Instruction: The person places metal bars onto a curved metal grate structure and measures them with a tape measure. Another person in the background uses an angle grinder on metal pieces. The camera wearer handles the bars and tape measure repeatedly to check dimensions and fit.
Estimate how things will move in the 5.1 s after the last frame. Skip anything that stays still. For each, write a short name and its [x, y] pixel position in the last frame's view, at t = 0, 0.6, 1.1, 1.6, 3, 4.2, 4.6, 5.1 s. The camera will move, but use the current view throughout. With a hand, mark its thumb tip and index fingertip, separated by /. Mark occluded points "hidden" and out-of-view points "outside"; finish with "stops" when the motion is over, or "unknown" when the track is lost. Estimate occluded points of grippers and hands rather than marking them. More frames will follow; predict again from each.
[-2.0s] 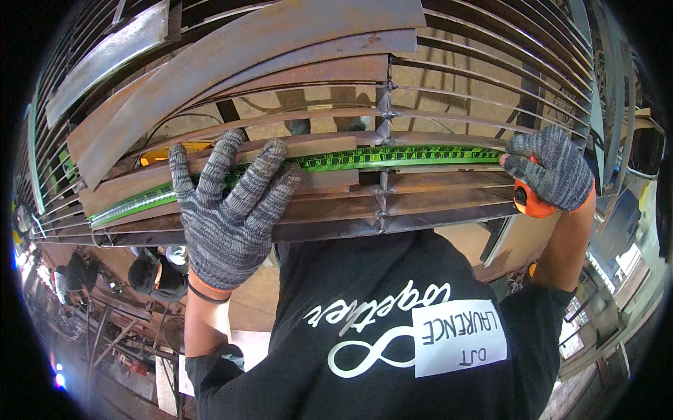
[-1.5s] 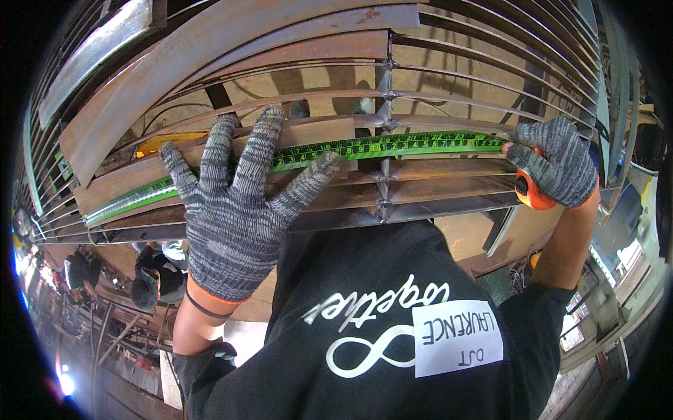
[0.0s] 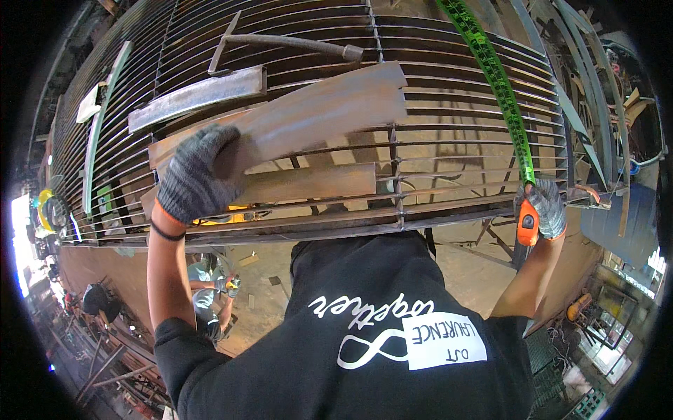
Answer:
orange tape measure with green blade: [528, 223] [524, 217] [529, 229] [519, 228] [524, 210] [518, 180] stops
rusty flat steel bar: [279, 123] [259, 117] [274, 116] stops
rusty flat steel bar: [273, 186] [273, 186] [273, 186] [273, 186] [272, 203] [277, 219] [277, 226] [277, 229]
left hand: [238, 173]/[235, 135] [219, 157]/[205, 146] [168, 218]/[151, 217] [149, 203]/[143, 197] [175, 257]/[158, 250] [160, 250]/[156, 251] [167, 256]/[147, 256] [162, 247]/[154, 242]
right hand: [524, 187]/[525, 202] [507, 191]/[513, 189] [505, 215]/[510, 212] [492, 215]/[496, 204] [498, 192]/[508, 189] [478, 157]/[487, 150] stops

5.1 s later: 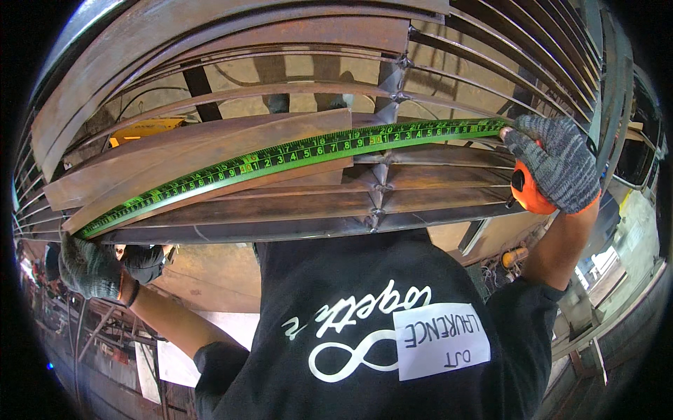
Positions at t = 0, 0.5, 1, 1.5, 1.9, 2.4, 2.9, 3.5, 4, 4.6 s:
orange tape measure with green blade: [531, 189] [530, 193] [531, 188] [532, 187] [534, 195] [504, 166] [469, 172] [501, 182] stops
rusty flat steel bar: [200, 168] [200, 163] [206, 169] [209, 166] [183, 171] [167, 155] [169, 148] hidden outside outside
left hand: [74, 234]/[67, 229] [215, 187]/[216, 164] [287, 170]/[267, 162] [303, 178]/[276, 155] [257, 203]/[268, 180] [145, 205]/[115, 174] [142, 189]/[117, 154] unknown
right hand: [504, 138]/[512, 132] [503, 142]/[514, 137] [504, 142]/[516, 136] [509, 143]/[517, 131] [507, 166]/[513, 156] [511, 114]/[509, 111] [493, 109]/[494, 117] unknown

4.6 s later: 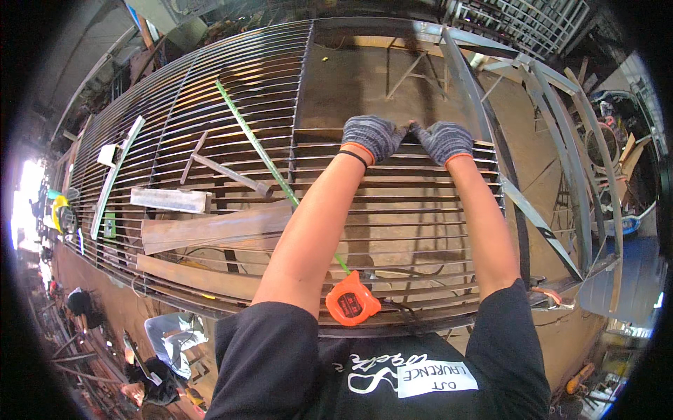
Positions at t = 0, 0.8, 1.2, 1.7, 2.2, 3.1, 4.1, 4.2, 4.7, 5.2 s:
rusty flat steel bar: [400, 136] [396, 137] [396, 135] [390, 134] [361, 109] [185, 317] [217, 388] [231, 393] [247, 397] [245, 391]
narrow flat steel bar: hidden hidden hidden hidden hidden [145, 375] [154, 319] [153, 319] [152, 308] [151, 294]
left hand: [410, 127]/[387, 138] [399, 128]/[379, 137] [396, 127]/[373, 135] [394, 130]/[375, 136] [365, 130]/[351, 127] [159, 412]/[165, 411] [226, 392]/[232, 391] [241, 396]/[245, 395] [247, 385]/[251, 384] [248, 386]/[252, 385]
right hand: [411, 125]/[436, 138] [406, 127]/[429, 142] [404, 126]/[424, 138] [402, 128]/[416, 135] [438, 132]/[425, 117] [209, 327]/[219, 316] [165, 320]/[169, 323] [162, 321]/[167, 325] [149, 313]/[153, 316] [139, 303]/[143, 306]

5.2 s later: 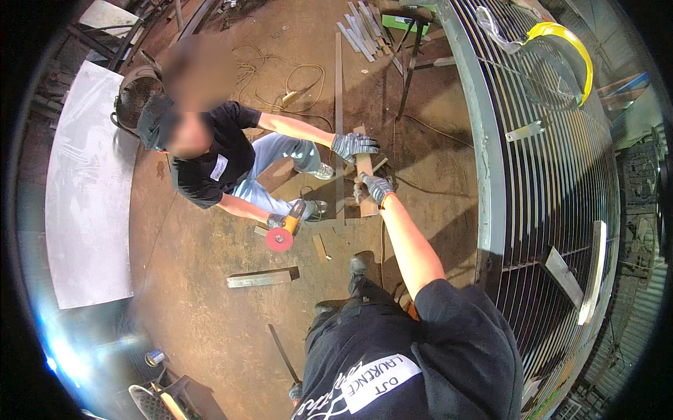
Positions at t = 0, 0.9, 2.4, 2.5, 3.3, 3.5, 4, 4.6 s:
rusty flat steel bar: [286, 362] [278, 352] [298, 363] [292, 364] [296, 347] [309, 340] [324, 326] [276, 335]
narrow flat steel bar: [365, 172] [291, 167] stops
left hand: [301, 375]/[302, 374] [288, 355]/[289, 351] [300, 373]/[294, 376] [294, 375]/[289, 380] [294, 362]/[287, 365] [305, 357]/[298, 357] [315, 347]/[312, 346] [279, 351]/[272, 354]
right hand: [359, 171]/[355, 181] [339, 209]/[333, 212] outside outside outside outside outside outside

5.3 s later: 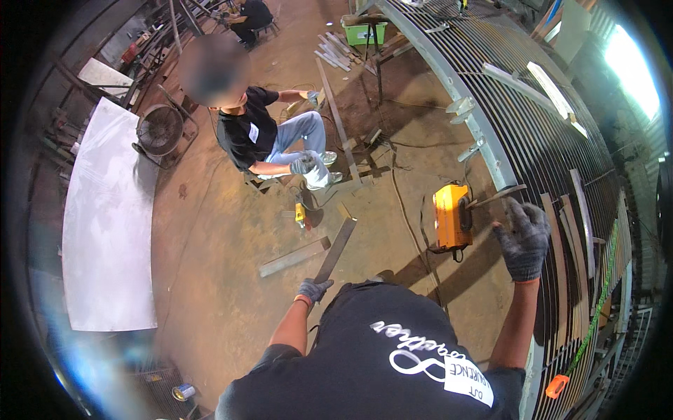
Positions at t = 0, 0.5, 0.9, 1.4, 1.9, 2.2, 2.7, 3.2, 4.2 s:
orange tape measure with green blade: [556, 386] [556, 386] [556, 386] [548, 391] [559, 396] [577, 392] [473, 311] [341, 210] [269, 231]
rusty flat steel bar: [333, 257] [346, 245] [371, 227] [475, 258] [412, 280] [356, 299] [313, 314] [286, 337] [223, 308]
left hand: [332, 282]/[323, 292] [342, 272]/[329, 278] [362, 256]/[353, 255] [435, 273]/[432, 256] [393, 311]/[384, 299] [352, 327]/[343, 322] [316, 343]/[311, 337] [298, 364]/[295, 361] [228, 331]/[226, 329]
right hand: [500, 228]/[516, 201] [552, 263]/[564, 261] [547, 257]/[558, 259] [555, 370]/[573, 366] [561, 387]/[571, 377] [567, 381]/[571, 359] [473, 307]/[459, 286] [332, 202]/[339, 203] [266, 226]/[289, 218]

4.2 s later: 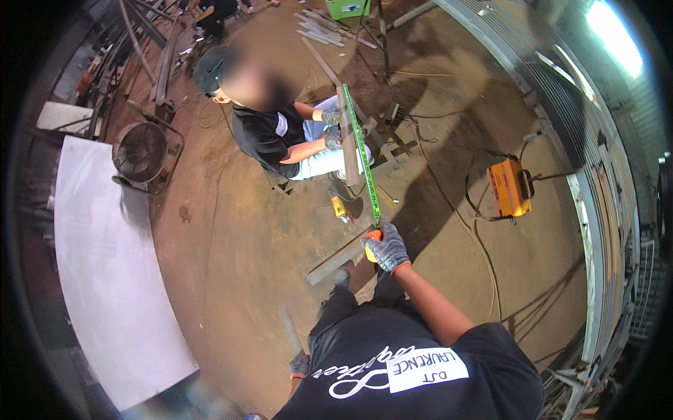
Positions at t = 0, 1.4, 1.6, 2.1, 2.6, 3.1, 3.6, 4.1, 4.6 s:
orange tape measure with green blade: [372, 246] [347, 244] [345, 245] [342, 246] [338, 247] [349, 257] [353, 272] stops
rusty flat steel bar: [292, 336] [261, 319] [261, 319] [257, 319] [253, 319] [267, 332] [361, 238] [381, 218] [382, 217]
left hand: [308, 358]/[304, 357] [275, 345]/[273, 344] [275, 348]/[271, 345] [275, 334]/[271, 332] [266, 342]/[264, 342] [274, 358]/[271, 358] [310, 244]/[324, 213] [341, 222]/[355, 195] [343, 219]/[357, 196]
right hand: [363, 240]/[381, 222] [339, 239]/[358, 229] [338, 240]/[358, 226] [328, 239]/[341, 234] [328, 244]/[351, 228] [341, 257]/[365, 238] [339, 268]/[360, 247] [343, 261]/[363, 235] [344, 260]/[365, 235]

